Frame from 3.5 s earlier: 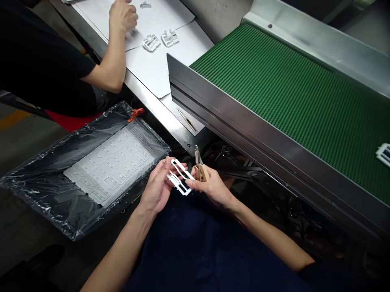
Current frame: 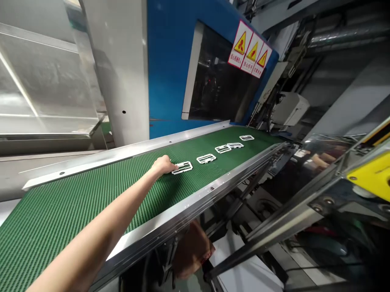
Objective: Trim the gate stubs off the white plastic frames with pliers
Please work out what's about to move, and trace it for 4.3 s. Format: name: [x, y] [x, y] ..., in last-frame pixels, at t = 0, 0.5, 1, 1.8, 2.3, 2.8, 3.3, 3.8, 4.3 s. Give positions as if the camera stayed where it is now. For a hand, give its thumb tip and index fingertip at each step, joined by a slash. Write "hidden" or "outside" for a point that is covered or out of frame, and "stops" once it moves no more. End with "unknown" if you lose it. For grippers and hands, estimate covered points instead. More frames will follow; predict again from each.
pliers with tan handles: hidden [192, 287] outside outside outside outside outside outside outside
white plastic frame: hidden [130, 187] hidden hidden outside outside outside outside outside
white plastic frame: [182, 167] [163, 170] outside outside outside outside outside outside outside
left hand: [178, 169]/[173, 165] [155, 174]/[152, 169] outside outside outside outside outside outside outside
right hand: [179, 243]/[174, 245] outside outside outside outside outside outside outside outside

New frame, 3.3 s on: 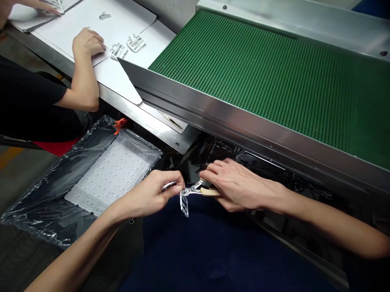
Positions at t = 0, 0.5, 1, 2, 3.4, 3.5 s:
pliers with tan handles: [201, 190] [204, 187] [216, 183] [207, 180] [203, 171] [203, 171]
white plastic frame: [184, 204] [188, 202] [183, 192] [176, 193] [170, 175] [170, 176]
left hand: [181, 187]/[179, 195] [188, 186]/[185, 192] [186, 178]/[190, 174] [178, 170]/[192, 177] [160, 152]/[182, 155] [160, 152]/[181, 155]
right hand: [218, 192]/[214, 188] [220, 187]/[219, 185] [220, 187]/[219, 185] [216, 183]/[214, 183] [197, 178]/[199, 181] [196, 178]/[199, 181]

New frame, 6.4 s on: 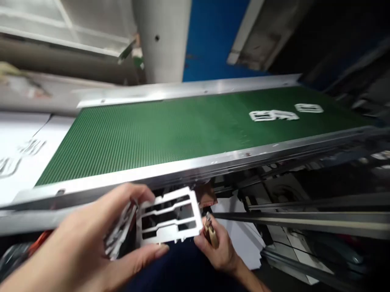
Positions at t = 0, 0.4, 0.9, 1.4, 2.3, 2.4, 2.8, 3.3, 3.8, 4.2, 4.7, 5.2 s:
pliers with tan handles: [211, 231] [156, 228] [136, 228] [142, 227] [135, 249] [133, 249] [136, 254] [143, 263] [139, 267] [151, 248] [157, 245] [157, 246]
white plastic frame: [119, 233] outside outside outside [96, 287] [92, 289] outside outside outside outside outside outside
white plastic frame: [126, 227] outside outside outside [100, 283] [96, 285] outside outside outside outside outside outside
white plastic frame: [170, 217] [123, 272] [123, 278] [130, 267] [133, 290] outside outside outside outside outside outside outside
left hand: [155, 229]/[143, 191] [118, 290]/[111, 281] [115, 290]/[121, 290] [125, 280]/[127, 287] [121, 270]/[120, 280] [118, 271]/[120, 277] [115, 283]/outside [116, 283]/outside [122, 282]/outside [121, 279]/[127, 274] [115, 290]/[135, 258] outside/[136, 264]
right hand: [195, 242]/[201, 239] [142, 248]/[148, 244] [128, 246]/[135, 240] [132, 251]/[139, 240] [134, 278]/[138, 264] [132, 281]/[136, 263] [137, 274]/[134, 264] [156, 255]/[154, 252] [154, 255]/[156, 251] [158, 250]/[166, 245] [163, 245]/[156, 240] [166, 243]/[162, 242]

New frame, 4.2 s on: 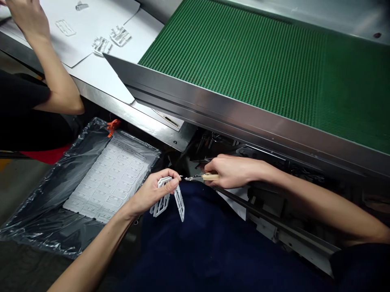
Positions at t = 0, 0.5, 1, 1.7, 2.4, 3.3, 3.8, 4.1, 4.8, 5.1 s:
pliers with tan handles: [203, 178] [206, 178] [208, 180] [208, 170] [201, 170] [205, 169] [213, 158] [205, 159] [196, 160] [197, 160]
white plastic frame: [158, 200] [162, 199] [163, 201] [166, 198] [170, 192] [177, 177] [180, 185] [178, 186] [165, 188] [164, 195]
white plastic frame: [162, 197] [166, 197] [167, 199] [169, 196] [173, 189] [181, 177] [184, 185] [181, 186] [168, 186] [167, 192]
white plastic frame: [179, 202] [179, 197] [180, 200] [181, 195] [184, 181] [192, 173] [193, 180] [193, 187] [193, 176] [196, 180]
left hand: [181, 182]/[180, 182] [175, 185]/[187, 176] [175, 192]/[189, 180] [176, 183]/[188, 174] [180, 172]/[185, 161] [199, 174]/[188, 161] [201, 185]/[199, 166] [199, 186]/[197, 171] [169, 156]/[177, 162] [174, 162]/[178, 167]
right hand: [210, 183]/[216, 184] [213, 182]/[206, 174] [218, 183]/[212, 179] [204, 177]/[211, 179] [191, 184]/[196, 179] [196, 190]/[193, 176] [206, 175]/[202, 166] [195, 174]/[196, 168] [197, 167]/[187, 171] [201, 171]/[188, 174]

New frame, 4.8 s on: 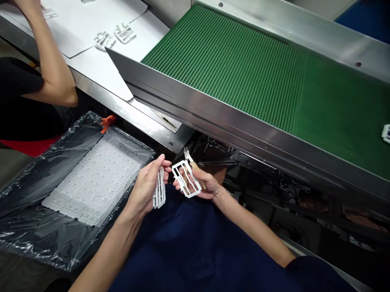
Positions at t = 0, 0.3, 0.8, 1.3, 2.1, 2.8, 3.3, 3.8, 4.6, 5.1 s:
pliers with tan handles: [191, 163] [192, 162] [192, 166] [186, 164] [188, 167] [160, 172] [137, 133] [121, 101] [126, 80] [140, 74]
white plastic frame: [157, 190] [156, 196] [157, 204] [163, 192] [162, 187] [154, 175] [134, 146] [113, 115] [118, 84] [125, 84]
white plastic frame: [161, 187] [159, 194] [161, 202] [169, 185] [165, 185] [156, 175] [136, 146] [115, 115] [120, 84] [126, 84]
white plastic frame: [186, 179] [190, 184] [190, 187] [178, 178] [182, 176] [157, 175] [136, 147] [119, 115] [123, 85] [129, 85]
left hand: [164, 157]/[171, 163] [169, 163]/[173, 169] [177, 172]/[175, 178] [169, 160]/[168, 166] [167, 158]/[171, 164] [152, 160]/[154, 164] unknown
right hand: [192, 170]/[181, 173] [195, 174]/[182, 177] [202, 181]/[182, 181] [178, 171]/[174, 173] [185, 162]/[176, 174] [152, 181]/[159, 172] [130, 140]/[135, 140] [112, 95]/[119, 113] [115, 74]/[123, 82] [133, 73]/[131, 81]

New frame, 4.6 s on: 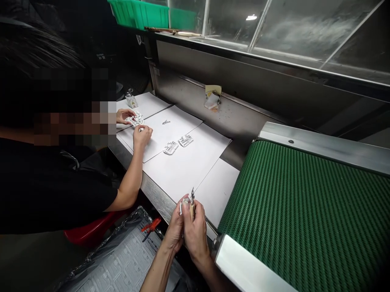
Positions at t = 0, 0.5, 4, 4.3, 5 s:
pliers with tan handles: [193, 205] [205, 195] hidden hidden hidden
left hand: [187, 206]/[188, 196] [198, 202]/[194, 190] unknown
right hand: [186, 204]/[187, 202] [201, 197]/[193, 198] unknown

